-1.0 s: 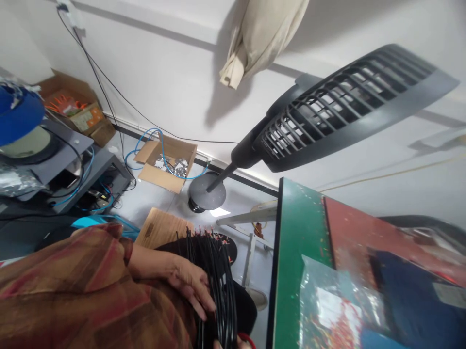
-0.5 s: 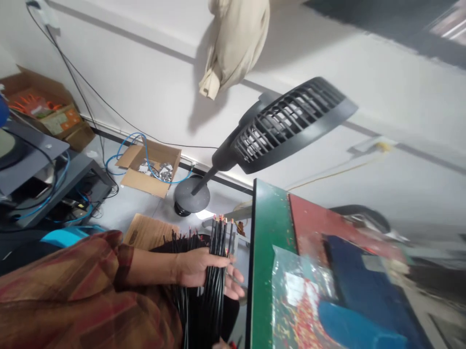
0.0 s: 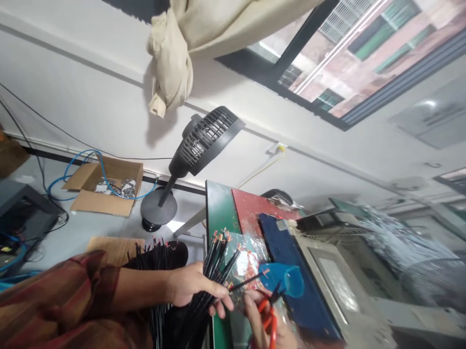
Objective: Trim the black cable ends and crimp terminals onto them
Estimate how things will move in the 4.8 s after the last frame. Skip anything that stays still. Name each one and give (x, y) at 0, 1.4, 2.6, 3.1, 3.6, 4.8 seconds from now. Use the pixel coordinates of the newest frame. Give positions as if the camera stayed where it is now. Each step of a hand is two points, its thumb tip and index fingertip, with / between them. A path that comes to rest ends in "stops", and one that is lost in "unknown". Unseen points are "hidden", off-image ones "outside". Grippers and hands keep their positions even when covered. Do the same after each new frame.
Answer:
bundle of black cables: (210, 276) (210, 273) (235, 293) (223, 268) (227, 267) (232, 284)
red-handled scissors: (268, 312) (310, 347) (281, 336) (266, 316) hidden (276, 322)
single black cable: (249, 281) (242, 328) (257, 321) (252, 293) (247, 294) (259, 308)
left hand: (229, 296)/(228, 303) (231, 279)/(226, 274) (259, 333)/(248, 326) (252, 279)/(242, 279) (252, 285)/(245, 285) (262, 312)/(252, 305)
right hand: (250, 297)/(247, 294) (298, 348)/(283, 340) (259, 318)/(252, 329) (262, 313)/(248, 302) unknown

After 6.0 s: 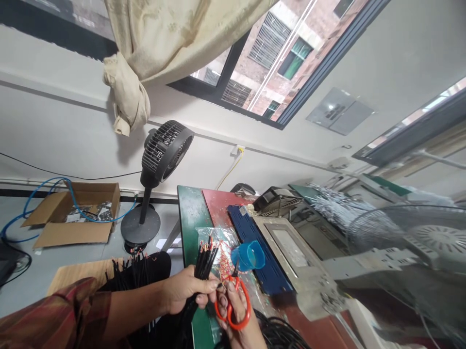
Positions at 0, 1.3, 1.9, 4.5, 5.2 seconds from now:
bundle of black cables: (199, 275) (196, 276) (194, 276) (209, 286) (210, 288)
red-handled scissors: (234, 295) (233, 293) (235, 292) (353, 275) (338, 273)
single black cable: (221, 286) (219, 287) (218, 286) (351, 301) (339, 299)
left hand: (221, 286)/(216, 289) (219, 283)/(217, 285) (215, 289)/(216, 289) (221, 293)/(219, 306) (220, 297)/(216, 306)
right hand: (227, 283)/(222, 292) (226, 280)/(225, 290) (235, 279)/(220, 279) (329, 255)/(335, 274) (322, 253)/(327, 272)

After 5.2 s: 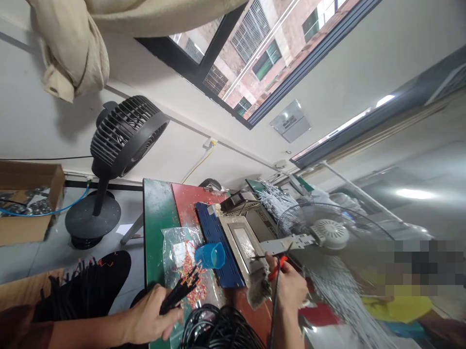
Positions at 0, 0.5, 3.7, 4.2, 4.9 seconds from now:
bundle of black cables: (171, 301) (171, 300) (170, 300) (161, 294) (157, 297)
red-handled scissors: (278, 268) hidden (242, 290) (226, 297) (197, 310)
single black cable: (276, 289) hidden (227, 303) (210, 305) (178, 309)
left hand: (182, 310)/(176, 318) (181, 311)/(176, 319) (180, 310)/(172, 326) (178, 308)/(185, 304) (175, 315)/(171, 315)

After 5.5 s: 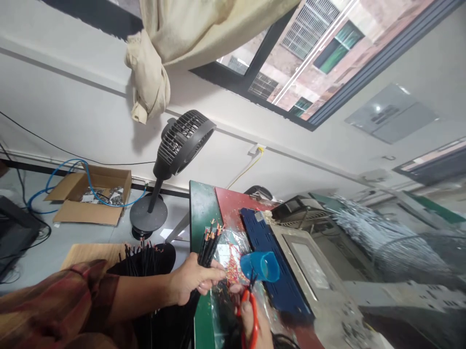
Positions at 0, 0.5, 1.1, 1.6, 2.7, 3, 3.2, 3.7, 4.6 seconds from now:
bundle of black cables: (203, 261) (206, 259) (209, 259) (210, 260) (204, 263) (209, 275) (209, 276) (212, 280) (211, 280)
red-handled scissors: (248, 305) (233, 305) (231, 303) (232, 307) (241, 306) (249, 307) (245, 307) (242, 315) (241, 312)
single black cable: (232, 288) (224, 290) (225, 286) (226, 287) (226, 289) (231, 303) (230, 299) (231, 300) (231, 296)
left hand: (227, 274)/(222, 274) (230, 269)/(221, 273) (231, 267)/(220, 273) (232, 271)/(220, 275) (226, 278)/(222, 272) (232, 296)/(224, 296) (233, 297)/(222, 301) (234, 301)/(225, 307) (234, 296)/(223, 306)
right hand: (239, 298)/(230, 289) (221, 299)/(216, 304) (219, 296)/(216, 302) (218, 298)/(226, 319) (226, 296)/(230, 316) (240, 290)/(234, 308) (235, 289)/(230, 312) (238, 297)/(231, 306) (236, 296)/(228, 301)

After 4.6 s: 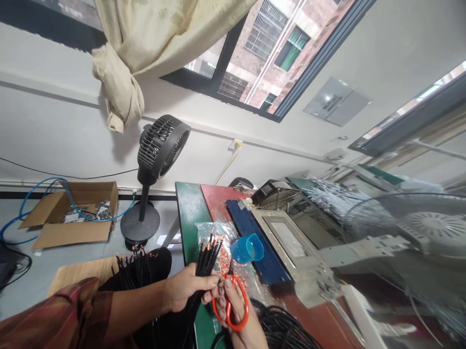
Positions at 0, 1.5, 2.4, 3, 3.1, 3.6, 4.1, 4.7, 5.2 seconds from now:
bundle of black cables: (202, 271) (200, 269) (199, 267) (194, 264) (193, 264) (193, 264) (196, 266) (196, 269) (206, 279)
red-handled scissors: (231, 294) (231, 291) (232, 291) (227, 298) (218, 296) (237, 303) (248, 300) (272, 287) (290, 278)
single black cable: (221, 281) (219, 281) (217, 280) (215, 280) (212, 281) (222, 278) (236, 280) (261, 287) (280, 293)
left hand: (222, 280)/(215, 293) (220, 278)/(215, 289) (219, 275)/(215, 282) (214, 266)/(209, 267) (212, 263)/(208, 267) (211, 259)/(212, 269) (212, 255)/(216, 273) (213, 263)/(216, 277) (221, 285)/(220, 302)
right hand: (224, 280)/(220, 288) (221, 274)/(218, 295) (222, 275)/(218, 295) (219, 288)/(217, 280) (217, 292)/(212, 279) (220, 293)/(219, 282) (233, 284)/(231, 284) unknown

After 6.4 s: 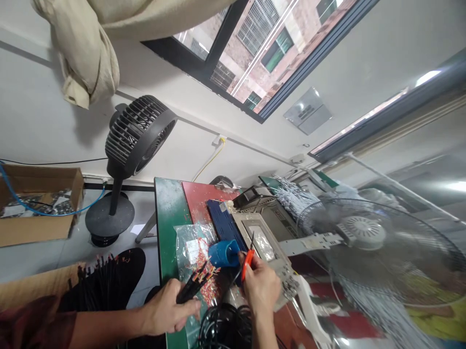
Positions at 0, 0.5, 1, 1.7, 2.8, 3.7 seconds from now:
red-handled scissors: (248, 260) (246, 262) (300, 260) (292, 257) (287, 255) (287, 256)
single black cable: (237, 276) (235, 277) (290, 285) (285, 281) (281, 280) (280, 279)
right hand: (241, 253)/(241, 258) (240, 255)/(239, 260) (286, 248)/(286, 253) (283, 249)/(287, 252) (279, 250)/(283, 250) (279, 249)/(280, 252)

